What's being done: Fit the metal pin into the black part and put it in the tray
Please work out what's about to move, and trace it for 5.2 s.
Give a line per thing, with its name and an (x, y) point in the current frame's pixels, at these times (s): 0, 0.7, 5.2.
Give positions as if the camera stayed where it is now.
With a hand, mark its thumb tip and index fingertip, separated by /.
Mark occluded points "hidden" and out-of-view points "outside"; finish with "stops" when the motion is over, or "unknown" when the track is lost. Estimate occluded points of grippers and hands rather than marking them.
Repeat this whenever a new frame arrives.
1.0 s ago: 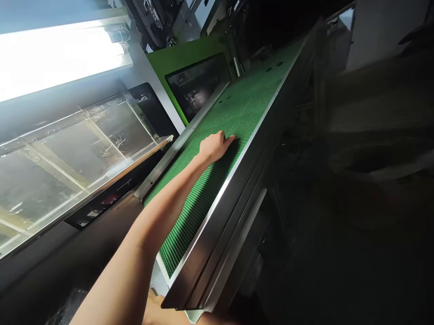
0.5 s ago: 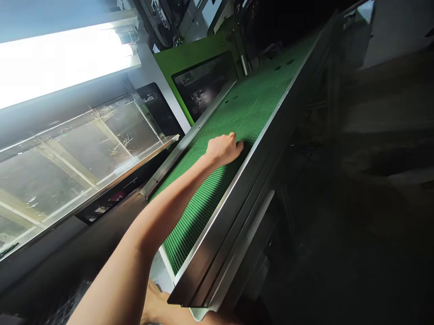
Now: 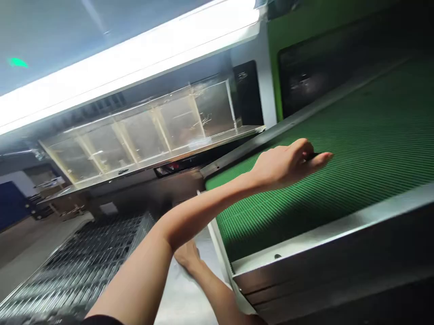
small black plastic part: (309, 156) (166, 253) (168, 243)
left hand: (327, 156)/(309, 162) (174, 258)/(167, 255) (164, 240)/(173, 240)
right hand: (171, 235)/(175, 239) (158, 252)/(167, 253) (168, 246)/(167, 241)

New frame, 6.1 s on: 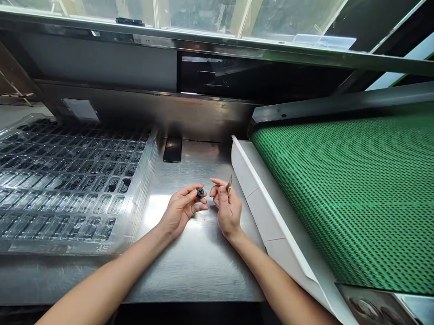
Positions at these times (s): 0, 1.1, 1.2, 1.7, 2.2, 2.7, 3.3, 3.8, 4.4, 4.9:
slim metal-tipped hand tool: (229, 184) (219, 190) (217, 185) (211, 192) (214, 193) stops
right hand: (221, 187)/(211, 180) (209, 187)/(206, 189) (218, 184)/(209, 183) (207, 191)/(209, 200) (206, 192)/(205, 186) (204, 193)/(203, 178) (205, 194)/(202, 178) stops

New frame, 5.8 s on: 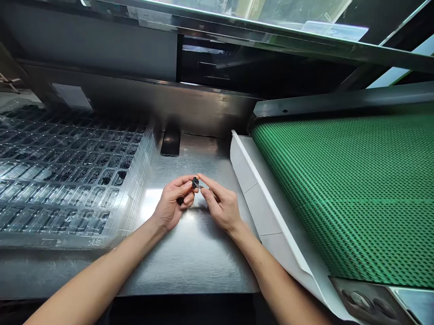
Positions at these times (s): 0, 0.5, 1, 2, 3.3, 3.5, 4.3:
slim metal-tipped hand tool: (210, 190) (218, 189) (225, 186) (217, 187) (211, 190) stops
right hand: (203, 190)/(199, 175) (206, 187)/(205, 178) (215, 181)/(209, 186) (208, 186)/(204, 190) (205, 188)/(203, 172) stops

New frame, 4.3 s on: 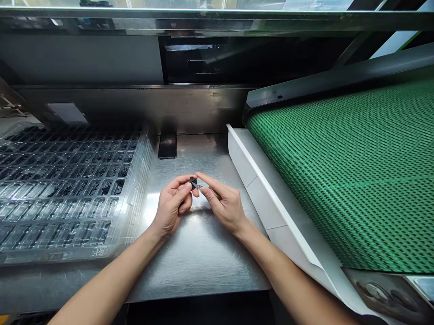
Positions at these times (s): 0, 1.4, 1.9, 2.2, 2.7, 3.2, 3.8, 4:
small black plastic part: (193, 182) (195, 185) (181, 188) (182, 188) hidden hidden hidden hidden
small black plastic part: hidden (181, 206) (179, 205) (181, 204) (194, 190) (198, 187) (200, 192) (200, 192)
slim metal-tipped hand tool: (208, 190) (214, 181) (197, 208) (194, 207) (212, 192) (214, 188) stops
left hand: (192, 182)/(196, 177) (193, 184)/(199, 181) (182, 182)/(180, 184) (184, 183)/(182, 184) (189, 185)/(191, 188) (197, 187)/(202, 183) (199, 189)/(202, 185) (201, 190)/(204, 184)
right hand: (203, 188)/(196, 174) (207, 184)/(204, 171) (192, 206)/(186, 200) (188, 207)/(182, 202) (199, 190)/(202, 200) (203, 185)/(204, 195) (202, 185)/(203, 191) (201, 185)/(203, 190)

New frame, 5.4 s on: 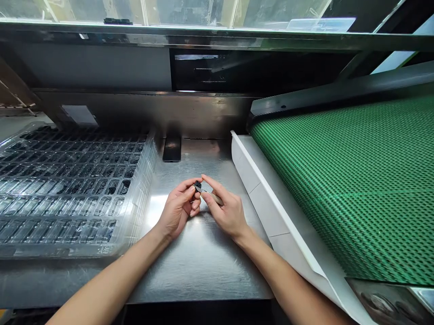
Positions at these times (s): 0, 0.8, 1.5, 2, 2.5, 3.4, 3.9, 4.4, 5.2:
slim metal-tipped hand tool: (212, 196) (211, 195) (211, 194) (211, 195) (212, 189) (209, 188) (210, 190) (200, 192) (198, 196)
left hand: (197, 186)/(201, 180) (197, 186)/(200, 180) (197, 186)/(200, 180) (197, 186)/(200, 180) (197, 186)/(202, 182) (196, 190)/(198, 192) (189, 204)/(181, 221) (60, 176)/(61, 180) (40, 178)/(51, 176)
right hand: (205, 193)/(203, 176) (206, 193)/(203, 177) (207, 192)/(203, 176) (206, 193)/(203, 177) (212, 188)/(209, 173) (206, 193)/(208, 178) (205, 193)/(209, 177) (199, 200)/(198, 190) (198, 198)/(194, 193)

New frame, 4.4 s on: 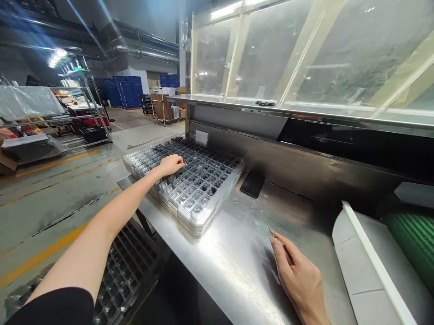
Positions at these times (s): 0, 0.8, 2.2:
slim metal-tipped hand tool: (275, 237) (273, 239) (314, 243)
left hand: (183, 164)/(181, 166) (181, 162)/(182, 163) (298, 296)/(302, 305)
right hand: (273, 242)/(271, 234) (273, 240)/(267, 234) (311, 241)/(298, 231)

